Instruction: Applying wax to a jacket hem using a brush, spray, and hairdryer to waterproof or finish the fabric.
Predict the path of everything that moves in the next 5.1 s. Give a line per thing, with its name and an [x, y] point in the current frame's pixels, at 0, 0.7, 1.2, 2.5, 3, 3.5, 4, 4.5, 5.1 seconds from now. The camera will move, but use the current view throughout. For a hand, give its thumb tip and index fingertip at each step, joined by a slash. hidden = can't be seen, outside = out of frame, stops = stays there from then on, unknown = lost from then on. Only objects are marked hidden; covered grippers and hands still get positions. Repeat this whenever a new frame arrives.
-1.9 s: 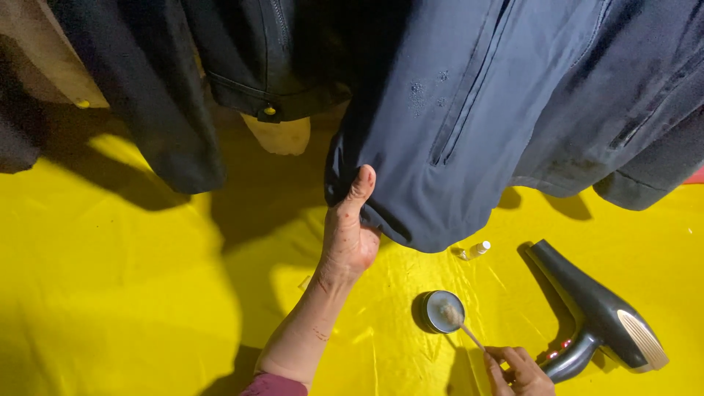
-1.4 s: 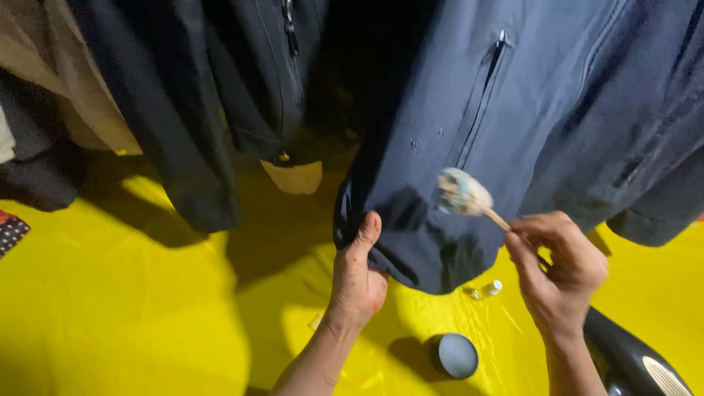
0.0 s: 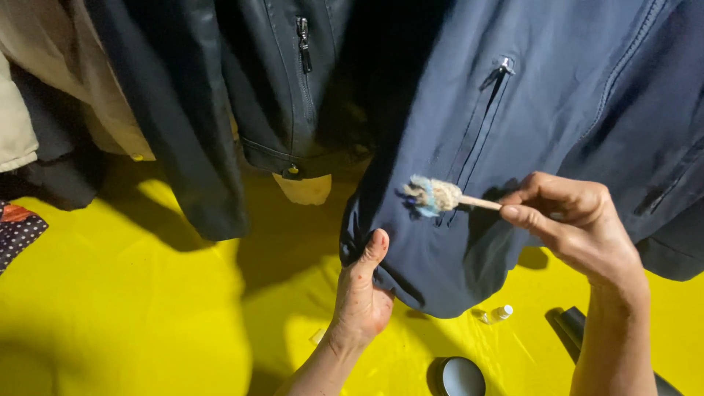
wooden stick brush with cloth swab tip: [451, 199] [491, 142] [509, 146] [469, 146] [470, 133] [437, 215] [460, 198] [494, 154] [455, 191]
blue-gray jacket with zip pockets: [528, 137] [535, 131] [541, 129] [532, 129] [533, 127] [530, 135] stops
left hand: [381, 234]/[377, 212] [381, 234]/[381, 212] [380, 234]/[381, 214] [364, 230]/[385, 212] [357, 239]/[385, 218] [354, 235]/[377, 211] stops
right hand: [506, 204]/[507, 205] [521, 179]/[526, 176] [542, 176]/[543, 176] [512, 177]/[523, 175] [507, 167]/[510, 172] [492, 210]/[489, 210] [517, 200]/[518, 201] [530, 187]/[535, 181] [509, 205]/[508, 202]

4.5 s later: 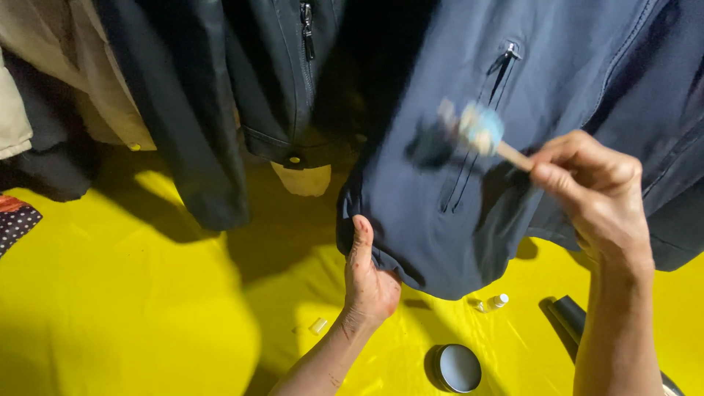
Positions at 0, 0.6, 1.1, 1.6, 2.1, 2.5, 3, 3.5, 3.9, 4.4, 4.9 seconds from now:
wooden stick brush with cloth swab tip: [494, 142] [455, 179] [468, 134] [454, 191] [446, 216] [478, 188] [500, 305] [489, 393] [487, 392] [508, 219] [447, 224]
blue-gray jacket with zip pockets: [533, 119] [531, 122] [529, 114] [530, 122] [531, 124] [532, 125] [529, 130] [528, 138] [530, 137] [534, 124] [530, 125]
left hand: [354, 221]/[378, 199] [354, 219]/[378, 197] [353, 219]/[374, 195] [353, 218]/[375, 195] [355, 216]/[378, 195] [355, 217]/[376, 194] [351, 214]/[373, 195] [345, 204]/[368, 197] [346, 205]/[368, 198] [357, 219]/[378, 195] [362, 216]/[386, 194]
right hand: [528, 174]/[533, 169] [507, 192]/[506, 190] [510, 164]/[509, 160] [507, 205]/[499, 210] [494, 228]/[485, 228] [512, 212]/[503, 208] [541, 332]/[539, 341] outside outside [538, 246]/[539, 246] [489, 239]/[488, 240]

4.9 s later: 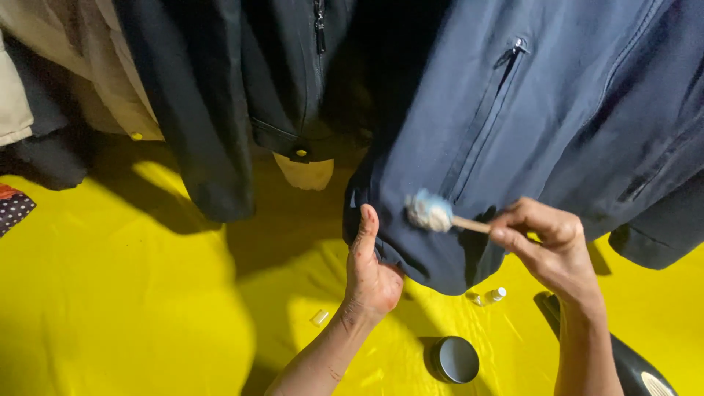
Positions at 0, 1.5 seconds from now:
wooden stick brush with cloth swab tip: [449, 219] [457, 143]
right hand: [489, 234]/[488, 235] [508, 158]/[506, 161]

